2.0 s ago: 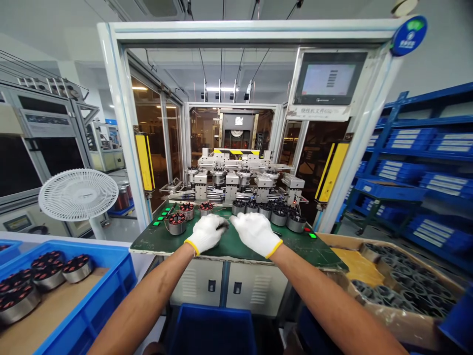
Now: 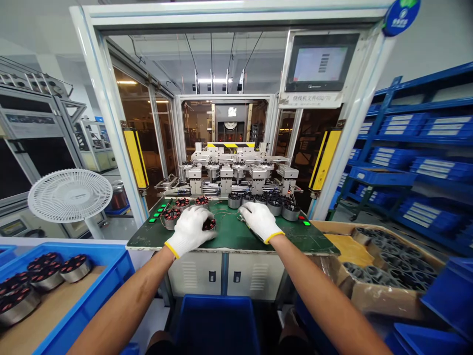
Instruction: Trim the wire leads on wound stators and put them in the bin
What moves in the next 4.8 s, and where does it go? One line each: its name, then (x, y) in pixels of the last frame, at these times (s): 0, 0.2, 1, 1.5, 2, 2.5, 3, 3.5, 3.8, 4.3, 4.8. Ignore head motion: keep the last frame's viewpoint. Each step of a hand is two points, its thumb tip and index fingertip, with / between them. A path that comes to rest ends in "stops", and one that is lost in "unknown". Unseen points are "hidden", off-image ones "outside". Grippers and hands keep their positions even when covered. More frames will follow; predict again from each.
copper-wound stator: (208, 226) (206, 226) (208, 226) (209, 228) (213, 231) (213, 229) (213, 229) (212, 227) (214, 229) (217, 227) (218, 228)
left hand: (215, 232)/(212, 220) (208, 236)/(207, 226) (208, 218)/(214, 215) (205, 220)/(208, 217) (209, 219)/(205, 215) (215, 220)/(205, 217) (192, 215)/(194, 222) (203, 225)/(219, 213) (218, 235)/(222, 221) (221, 238)/(222, 222) (226, 233)/(223, 224)
right hand: (242, 207)/(242, 211) (226, 215)/(221, 208) (217, 222)/(216, 217) (245, 215)/(242, 210) (223, 226)/(219, 217) (239, 225)/(236, 222) (234, 227)/(229, 222) (205, 247)/(203, 244) (219, 243)/(214, 244) (228, 223)/(225, 228) (209, 258)/(203, 265)

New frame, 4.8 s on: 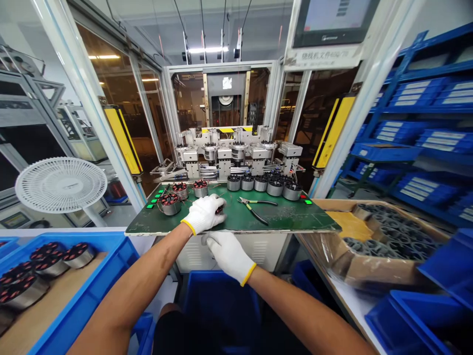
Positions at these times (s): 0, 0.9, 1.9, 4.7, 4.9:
left hand: (226, 217)/(223, 207) (219, 233)/(225, 233) (230, 193)/(235, 193) (220, 217)/(217, 198) (217, 213)/(216, 198)
right hand: (210, 242)/(204, 248) (238, 211)/(237, 213) (228, 231)/(226, 230) (203, 256)/(196, 244) (224, 221)/(217, 206)

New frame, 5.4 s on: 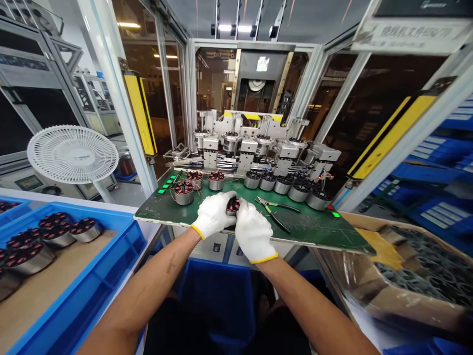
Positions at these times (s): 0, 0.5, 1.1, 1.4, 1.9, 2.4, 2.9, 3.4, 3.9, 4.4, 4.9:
copper-wound stator: (232, 208) (234, 210) (233, 210) (233, 211) (234, 210) (234, 210) (231, 213) (232, 213) (239, 216) (235, 215) (234, 214)
left hand: (238, 216)/(236, 195) (238, 219)/(237, 196) (236, 219)/(237, 196) (239, 218)/(237, 196) (238, 220)/(239, 197) (236, 220)/(240, 197) (233, 223)/(241, 201) (232, 226)/(242, 204) (254, 217)/(234, 204) (235, 222)/(244, 204) (234, 223)/(238, 210)

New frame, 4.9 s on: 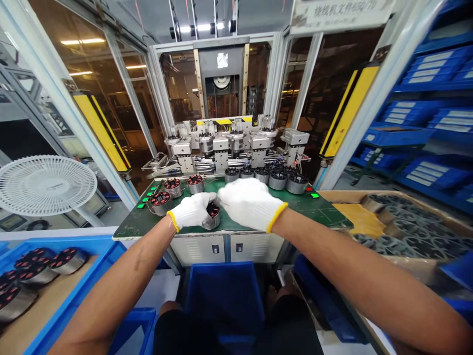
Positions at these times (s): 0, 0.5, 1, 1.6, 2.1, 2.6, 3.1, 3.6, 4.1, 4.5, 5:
right hand: (226, 202)/(230, 202) (214, 218)/(212, 209) (224, 230)/(225, 231) (234, 198)/(227, 197) (229, 217)/(223, 210) (229, 217)/(224, 214) (231, 216)/(224, 210) (225, 240)/(223, 238) (219, 243)/(220, 240) (237, 218)/(235, 219) (224, 226)/(221, 214)

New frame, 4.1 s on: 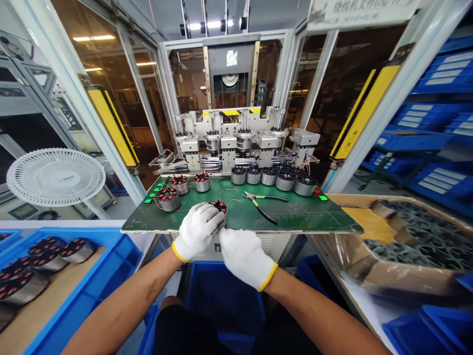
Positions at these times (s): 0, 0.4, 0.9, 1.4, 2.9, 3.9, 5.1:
left hand: (220, 225)/(224, 217) (220, 220)/(222, 215) (221, 222)/(222, 216) (220, 219)/(214, 198) (224, 222)/(222, 201) stops
right hand: (224, 241)/(225, 238) (243, 217)/(240, 218) (231, 224)/(228, 213) (249, 224)/(244, 215) (231, 206)/(229, 221) (223, 250)/(223, 267) (229, 220)/(221, 206)

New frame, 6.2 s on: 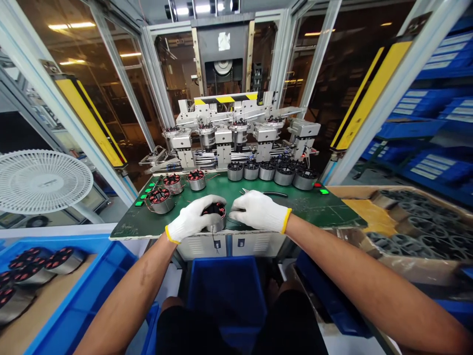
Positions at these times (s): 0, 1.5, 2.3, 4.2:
left hand: (216, 217)/(225, 203) (220, 215)/(226, 210) (216, 209)/(221, 212) (222, 215)/(227, 204)

